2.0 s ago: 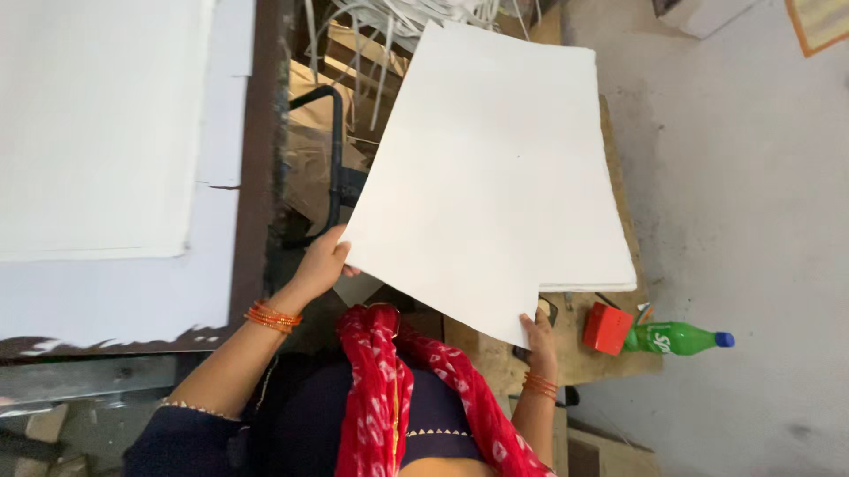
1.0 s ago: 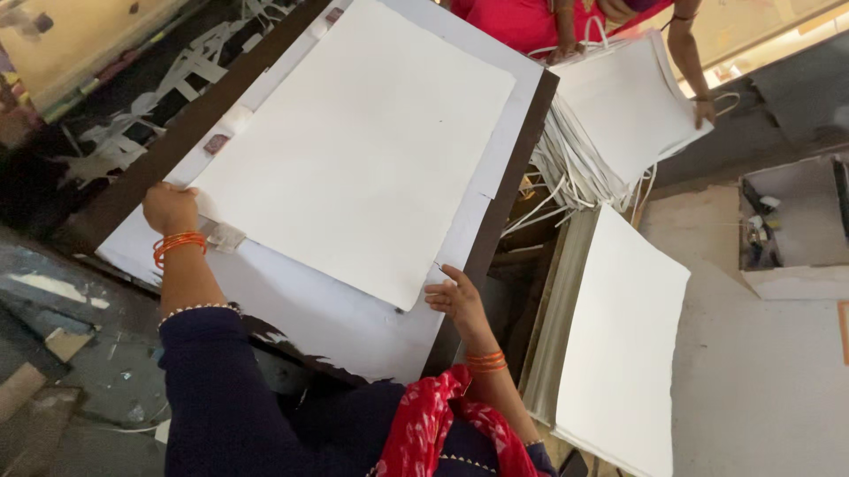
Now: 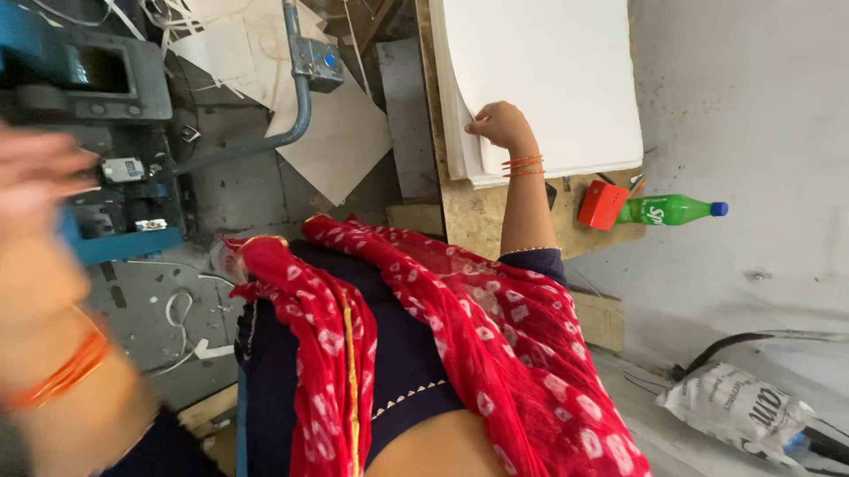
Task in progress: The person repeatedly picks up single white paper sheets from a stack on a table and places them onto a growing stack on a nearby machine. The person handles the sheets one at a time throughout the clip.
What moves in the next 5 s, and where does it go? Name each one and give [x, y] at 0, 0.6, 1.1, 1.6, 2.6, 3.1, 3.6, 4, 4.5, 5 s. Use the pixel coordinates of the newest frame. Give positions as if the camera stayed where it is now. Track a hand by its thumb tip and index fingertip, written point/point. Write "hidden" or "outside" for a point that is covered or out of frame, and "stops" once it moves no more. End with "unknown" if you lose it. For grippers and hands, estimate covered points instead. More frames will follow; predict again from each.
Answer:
white paper sheet: [547, 60] [531, 46] [500, 10] outside outside outside stops
white paper sheet: hidden hidden hidden outside outside outside [551, 46] [537, 52] outside [390, 8]
left hand: [63, 203]/[15, 163] [460, 148]/[454, 129] [404, 153]/[403, 134] [260, 47]/[261, 15] outside unknown
right hand: [468, 129]/[478, 123] [451, 125]/[463, 120] [569, 152]/[585, 147] [500, 166]/[499, 148] [226, 63]/[224, 57] [461, 107]/[497, 93] [471, 128]/[487, 115] [459, 131]/[475, 116] [529, 119]/[542, 109] [499, 148]/[500, 128]

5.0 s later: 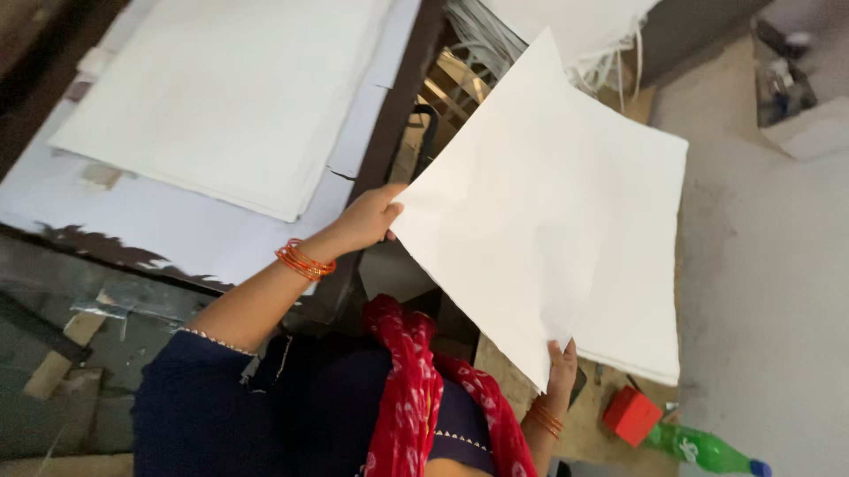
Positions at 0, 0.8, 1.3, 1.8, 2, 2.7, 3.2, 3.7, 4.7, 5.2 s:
white paper sheet: [497, 205] [280, 86] [219, 89] [219, 89] [219, 89] [219, 89] [219, 89] hidden hidden hidden
white paper sheet: [630, 245] [630, 245] [630, 245] [603, 275] [598, 279] [600, 249] [534, 231] [375, 55] [242, 120] hidden
white paper sheet: hidden hidden hidden hidden hidden hidden [628, 249] [628, 249] [628, 249] [600, 273]
left hand: [399, 207]/[410, 194] [121, 144]/[99, 144] unknown
right hand: [551, 336]/[555, 320] [384, 191]/[382, 181] [523, 279]/[553, 277] [527, 303]/[542, 299] [524, 304]/[539, 299] [533, 296]/[547, 290] [561, 369]/[568, 360] [469, 190]/[472, 175] [526, 294]/[555, 296] [529, 300]/[544, 299]

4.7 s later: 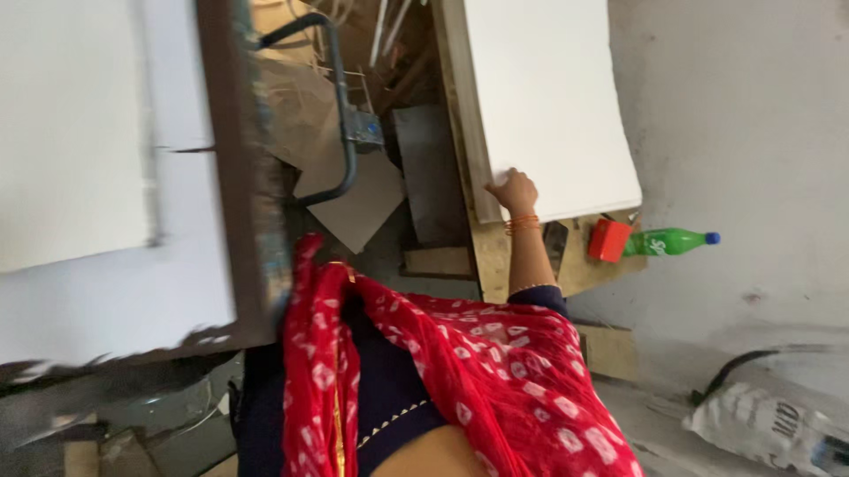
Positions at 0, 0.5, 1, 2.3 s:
white paper sheet: [547, 93] [534, 126] [527, 127] outside
right hand: [481, 182]/[507, 173] [484, 187]/[497, 179] [475, 188]/[490, 178] [390, 105]/[383, 85]

